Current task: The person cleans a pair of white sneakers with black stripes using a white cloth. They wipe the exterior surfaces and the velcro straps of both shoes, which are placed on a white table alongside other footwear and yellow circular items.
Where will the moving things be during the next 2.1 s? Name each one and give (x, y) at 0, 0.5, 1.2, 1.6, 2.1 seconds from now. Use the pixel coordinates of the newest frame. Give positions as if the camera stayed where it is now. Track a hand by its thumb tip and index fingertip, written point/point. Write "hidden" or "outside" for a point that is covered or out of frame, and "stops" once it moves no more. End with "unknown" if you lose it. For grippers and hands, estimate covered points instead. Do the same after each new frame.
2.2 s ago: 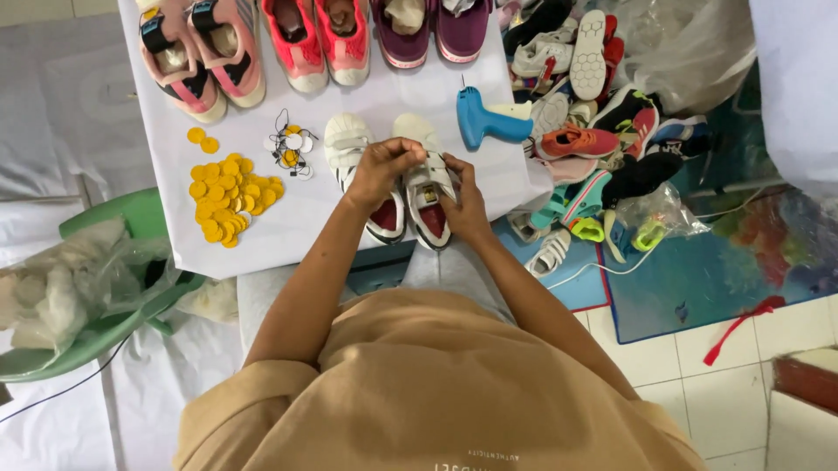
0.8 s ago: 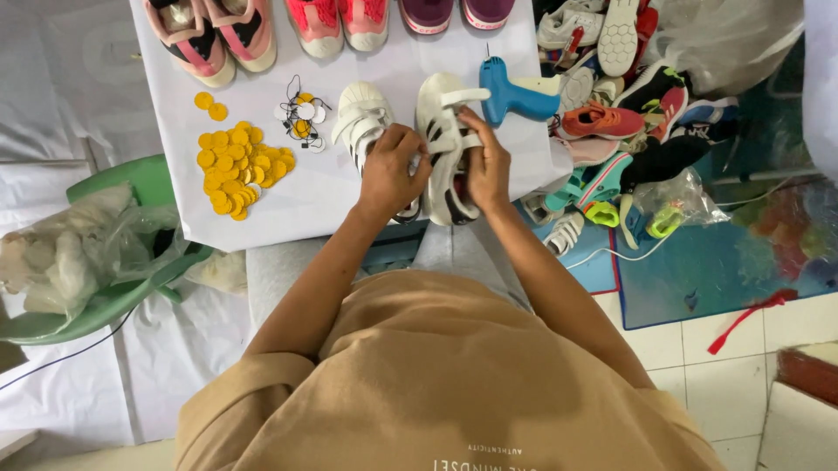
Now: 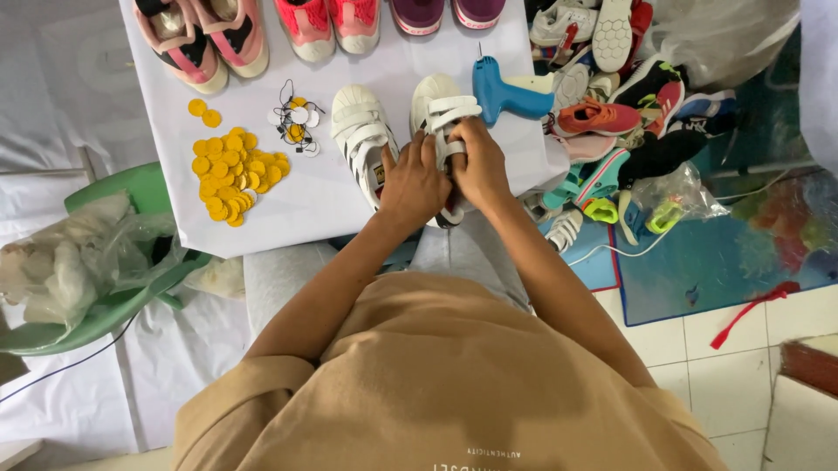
right hand: (459, 145)/(451, 142) (449, 160)/(457, 150) (451, 154)/(462, 152) (448, 158)/(444, 142) (455, 144)/(460, 137)

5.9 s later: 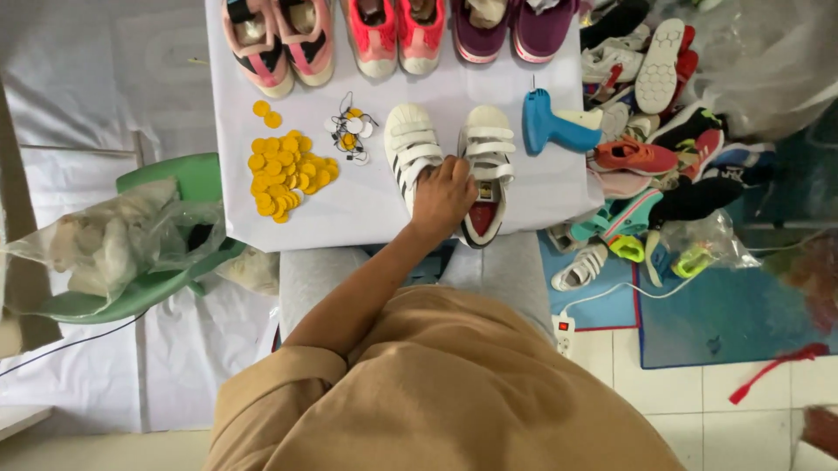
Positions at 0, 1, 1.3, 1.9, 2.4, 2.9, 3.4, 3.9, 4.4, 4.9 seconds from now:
left hand: (471, 177)/(463, 172) (472, 174)/(462, 173) (473, 173)/(463, 174) (470, 146)/(464, 149) (458, 148)/(472, 128) (483, 167)/(469, 153) (480, 164)/(471, 152) (471, 158)/(467, 148) (472, 141)/(464, 142) (469, 146)/(495, 106)
right hand: (771, 115)/(761, 115) (488, 178)/(494, 181) (492, 173)/(500, 178) (502, 158)/(505, 160) (487, 168)/(490, 151) (485, 175)/(491, 159) (484, 166)/(491, 156) (509, 159)/(514, 151) (497, 160)/(503, 143) (489, 150)/(496, 141)

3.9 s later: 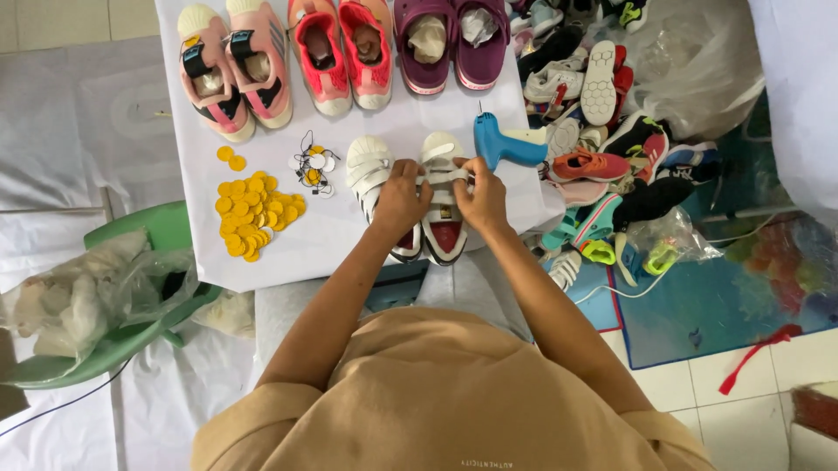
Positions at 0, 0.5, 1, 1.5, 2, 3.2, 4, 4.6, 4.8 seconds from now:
left hand: (426, 182)/(421, 173) (427, 166)/(419, 168) (421, 172)/(439, 133) (441, 173)/(423, 167) (429, 169)/(419, 162) (399, 190)/(408, 176) (418, 200)/(415, 186) (430, 208)/(424, 184) (437, 210)/(424, 182)
right hand: (460, 179)/(464, 171) (450, 181)/(453, 165) (441, 173)/(446, 164) (448, 163)/(450, 159) (464, 163)/(458, 150) (469, 179)/(483, 155) (446, 209)/(444, 176) (435, 200)/(437, 194) (443, 195)/(441, 191)

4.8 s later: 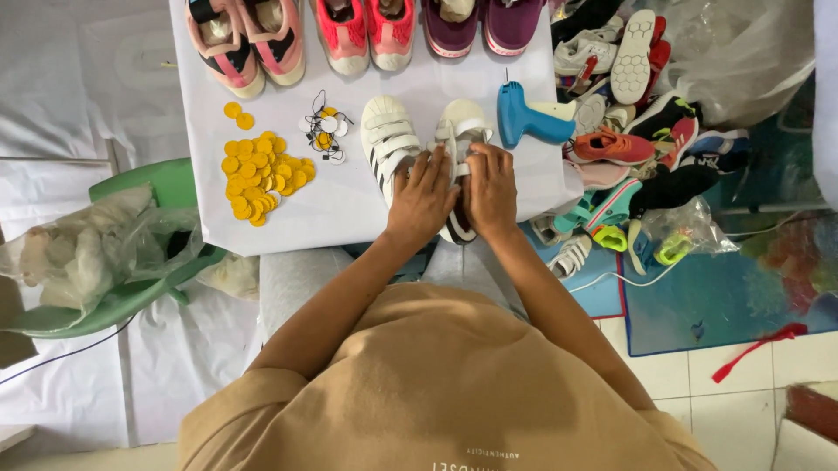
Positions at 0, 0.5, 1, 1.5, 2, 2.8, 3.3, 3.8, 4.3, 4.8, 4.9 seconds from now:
right hand: (466, 170)/(466, 167) (463, 174)/(466, 173) (470, 188)/(475, 190) (457, 190)/(463, 169) (470, 175)/(466, 161) (463, 157)/(459, 155) (463, 160)/(453, 155) (456, 178)/(461, 164) (457, 188)/(457, 162) stops

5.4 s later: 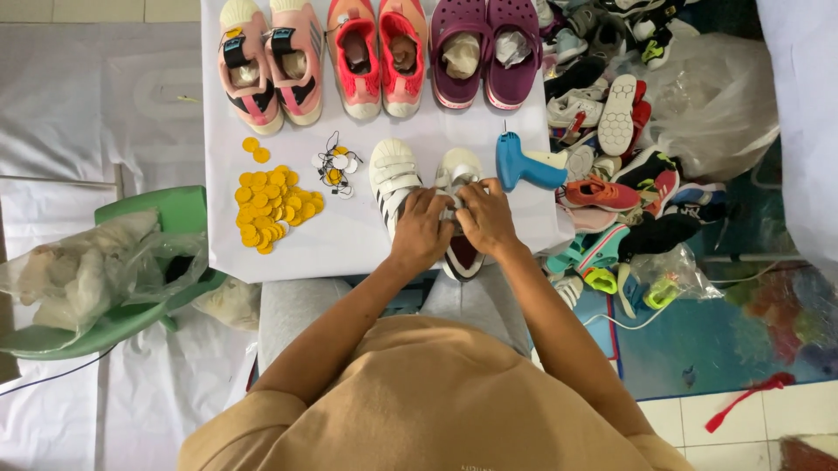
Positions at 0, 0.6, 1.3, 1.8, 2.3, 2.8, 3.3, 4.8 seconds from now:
left hand: (446, 215)/(449, 200) (454, 203)/(438, 199) (451, 204)/(440, 201) (448, 206)/(438, 201) (446, 204)/(437, 201) (441, 201)/(437, 201) (442, 199)/(437, 202) (434, 218)/(447, 207)

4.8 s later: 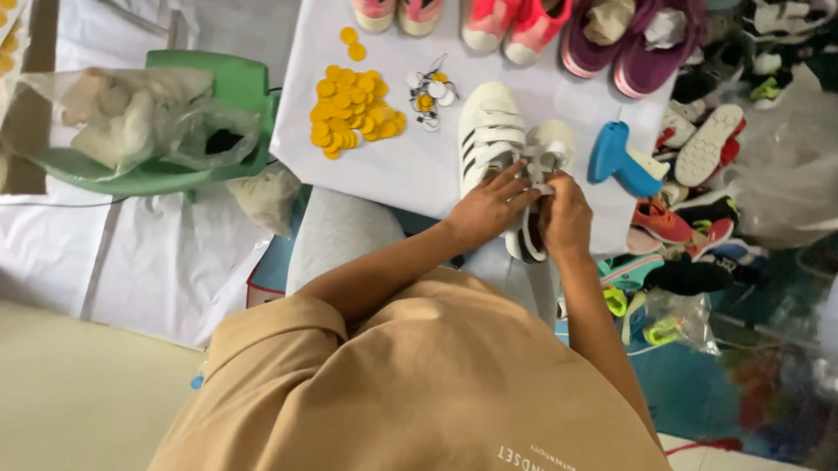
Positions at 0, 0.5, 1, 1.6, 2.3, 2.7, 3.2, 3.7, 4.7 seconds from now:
left hand: (520, 198)/(538, 191) (518, 194)/(532, 187) (521, 200)/(530, 187) (517, 196)/(525, 184) (514, 206)/(527, 171) (514, 207)/(525, 177) (514, 211)/(527, 182) (514, 206)/(530, 177) (514, 175)/(511, 171)
right hand: (552, 197)/(552, 186) (539, 198)/(541, 195) (537, 195)/(535, 199) (540, 195)/(540, 198) (543, 185)/(540, 176) (544, 187)/(535, 183) (547, 197)/(548, 176) (548, 185)/(539, 175) (538, 201)/(531, 171)

